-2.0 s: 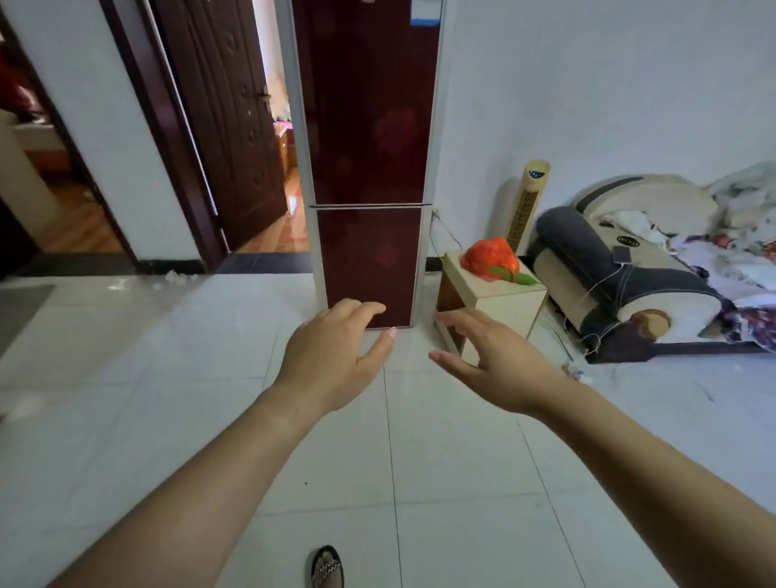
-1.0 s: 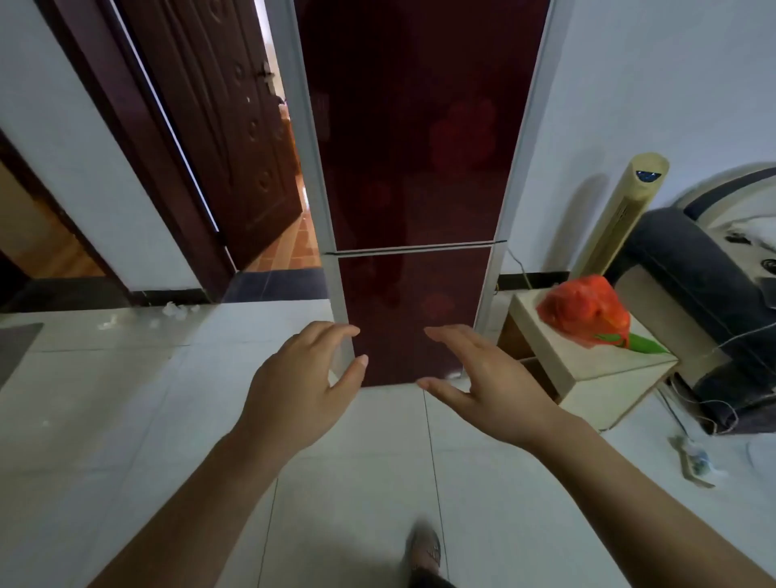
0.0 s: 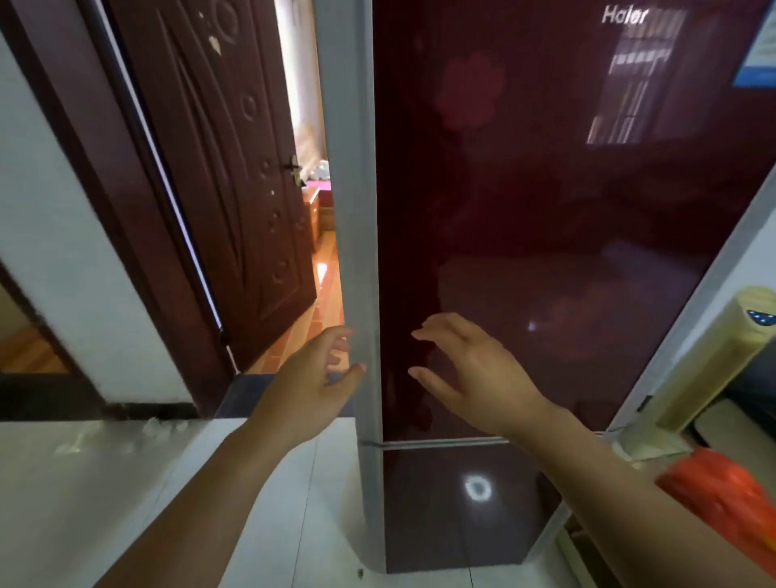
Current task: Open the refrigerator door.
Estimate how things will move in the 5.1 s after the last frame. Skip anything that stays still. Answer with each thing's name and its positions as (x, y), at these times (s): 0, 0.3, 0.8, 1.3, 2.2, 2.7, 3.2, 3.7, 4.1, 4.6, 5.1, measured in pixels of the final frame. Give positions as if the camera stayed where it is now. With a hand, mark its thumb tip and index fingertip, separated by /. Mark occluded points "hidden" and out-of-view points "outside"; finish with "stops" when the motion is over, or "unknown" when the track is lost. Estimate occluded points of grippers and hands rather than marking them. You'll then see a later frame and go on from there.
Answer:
maroon upper refrigerator door: (546, 212) (546, 212) (541, 214) (532, 220) (537, 233) (556, 244) (602, 274) (624, 308) (637, 316) (748, 350) outside
left hand: (365, 361)/(359, 327) (341, 290)/(337, 270) (354, 268)/(354, 259) (355, 280)/(353, 272) (354, 288)/(351, 276) (364, 338)/(357, 321) (454, 513)/(446, 476) (554, 587)/(540, 492) outside outside unknown
right hand: (414, 367)/(412, 332) (383, 315)/(400, 291) (375, 280)/(422, 240) (376, 287)/(420, 240) (375, 313)/(412, 264) (386, 348)/(440, 288) (497, 539)/(535, 442) outside/(675, 536) outside unknown

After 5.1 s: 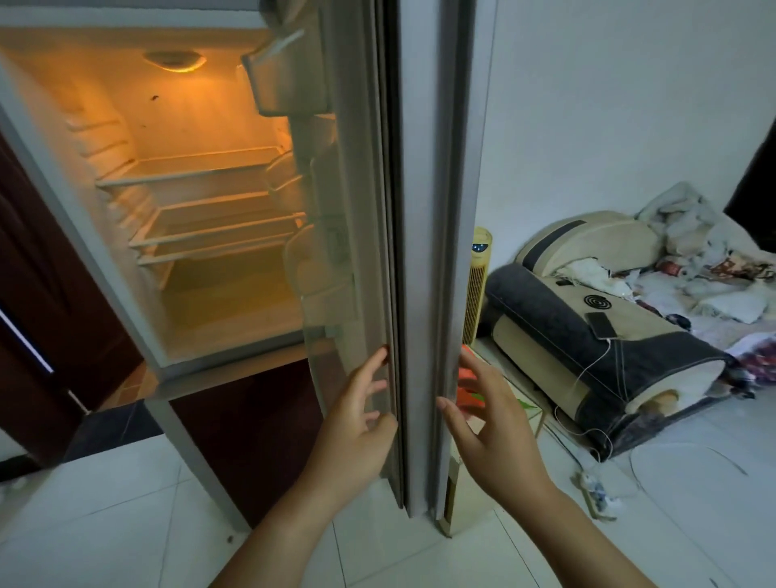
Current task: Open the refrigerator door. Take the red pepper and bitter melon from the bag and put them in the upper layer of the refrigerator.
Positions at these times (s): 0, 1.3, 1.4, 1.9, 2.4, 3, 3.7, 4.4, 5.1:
maroon upper refrigerator door: (376, 230) (389, 340) stops
red plastic bag: (468, 388) (468, 388) (468, 388) (468, 388) (468, 388) (468, 388) (462, 382) (468, 384) (462, 371)
left hand: (392, 406)/(390, 343) (605, 409)/(607, 393) (625, 406)/(629, 394) (599, 365)/(601, 355) (537, 351)/(531, 344) (482, 353)/(476, 349) (446, 366)/(432, 367) (467, 386)/(446, 375) (449, 370)/(446, 370)
right hand: (436, 401)/(451, 344) (640, 395)/(623, 371) (663, 397)/(643, 372) (625, 362)/(614, 350) (553, 333)/(544, 326) (504, 337)/(493, 333) (459, 359)/(448, 352) (486, 380)/(471, 364) (467, 367)/(451, 350)

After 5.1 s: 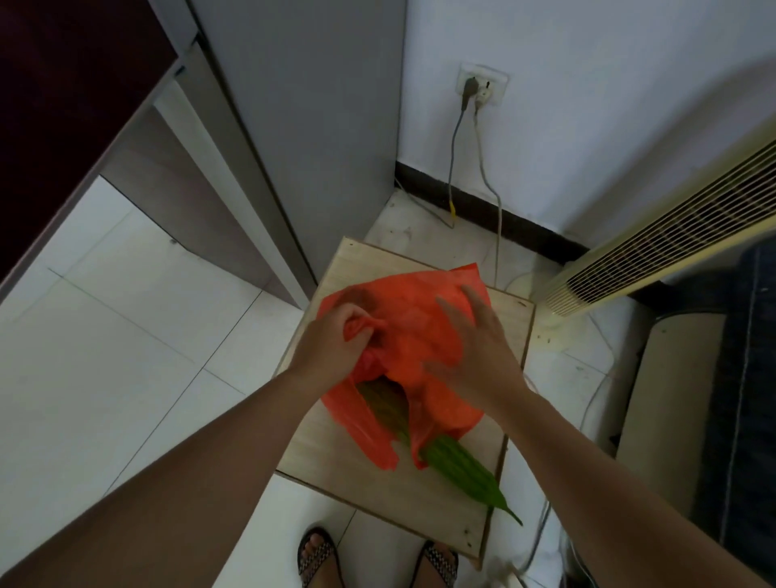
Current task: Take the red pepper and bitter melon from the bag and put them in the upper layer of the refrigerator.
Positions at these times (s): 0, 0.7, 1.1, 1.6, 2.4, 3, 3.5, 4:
green bitter melon: (432, 446) (432, 446) (432, 446) (432, 446) (432, 446) (487, 489) (547, 464) (462, 344)
left hand: (374, 323)/(375, 318) (339, 409)/(322, 367) (374, 383)/(362, 336) (377, 371)/(351, 322) (370, 493)/(374, 453) (484, 499)/(500, 469) (551, 481)/(554, 429) (485, 366)/(470, 324)
right hand: (420, 356)/(438, 294) (437, 456)/(446, 400) (368, 350)/(372, 314) (423, 331)/(417, 302) (448, 503)/(455, 460) (532, 549)/(531, 502) (672, 529)/(691, 466) (477, 435)/(485, 375)

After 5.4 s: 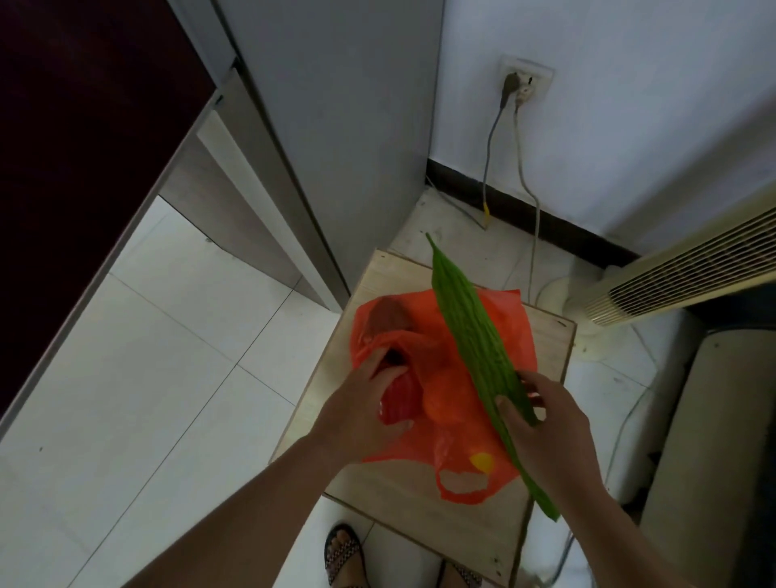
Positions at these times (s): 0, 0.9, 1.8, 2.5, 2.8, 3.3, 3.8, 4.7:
green bitter melon: (490, 370) (511, 426) hidden hidden hidden hidden hidden outside
red bell pepper: (399, 395) (387, 434) hidden hidden hidden hidden hidden hidden
left hand: (418, 422)/(409, 360) (408, 470)/(378, 387) unknown
right hand: (499, 395)/(513, 368) (509, 444)/(520, 420) unknown

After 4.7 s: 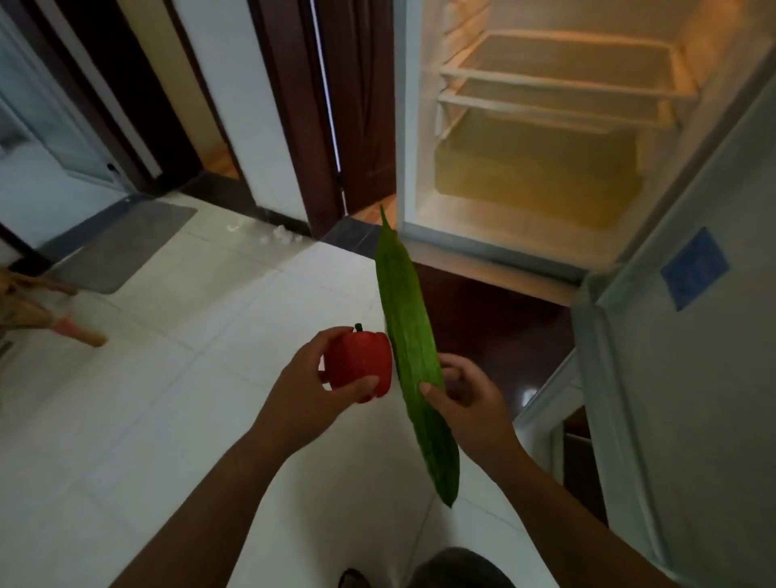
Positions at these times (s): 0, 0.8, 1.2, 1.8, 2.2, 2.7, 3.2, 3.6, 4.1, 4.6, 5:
green bitter melon: (416, 358) (533, 186) (561, 130) outside outside outside outside outside outside outside outside
red bell pepper: (358, 364) (481, 187) (514, 128) outside outside outside outside outside outside stops
left hand: (375, 381)/(351, 328) (492, 195)/(488, 155) (521, 136)/(525, 90) outside outside outside outside outside outside outside outside
right hand: (420, 388)/(426, 362) (526, 209)/(542, 194) (550, 162)/(570, 143) outside outside outside outside outside outside outside outside

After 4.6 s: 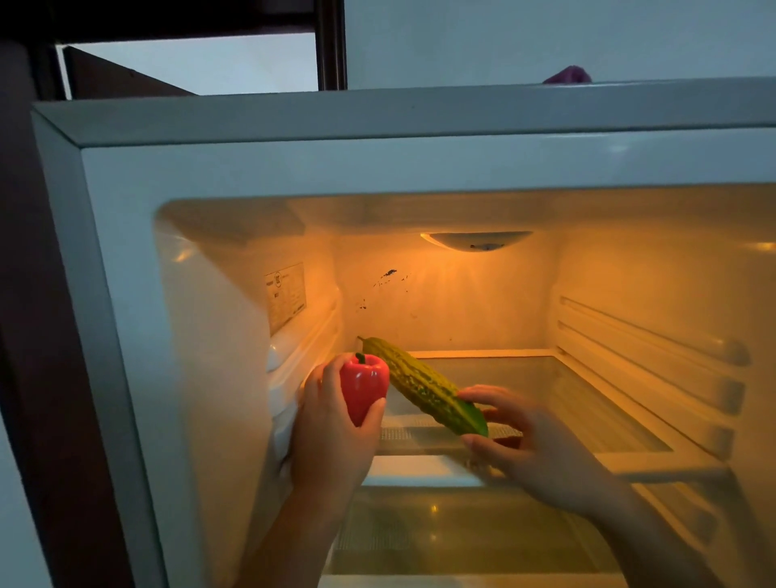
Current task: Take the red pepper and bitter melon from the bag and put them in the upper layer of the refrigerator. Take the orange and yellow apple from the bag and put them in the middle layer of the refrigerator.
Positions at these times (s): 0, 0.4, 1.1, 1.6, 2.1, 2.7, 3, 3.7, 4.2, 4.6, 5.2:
green bitter melon: (422, 387) (413, 383) (409, 383) (409, 379) (401, 397) (394, 397) (393, 396) (393, 396) (393, 396) (393, 396) hidden
left hand: (387, 400)/(351, 352) (384, 405)/(347, 356) (470, 449)/(459, 383) (436, 443)/(451, 411) (423, 465)/(426, 419) (418, 466)/(416, 422) (406, 484)/(406, 427) outside unknown
right hand: (463, 435)/(451, 385) (454, 428)/(443, 381) (486, 413)/(488, 376) (499, 431)/(503, 404) (502, 438)/(506, 411) (513, 443)/(506, 448) (520, 453)/(513, 457) outside unknown

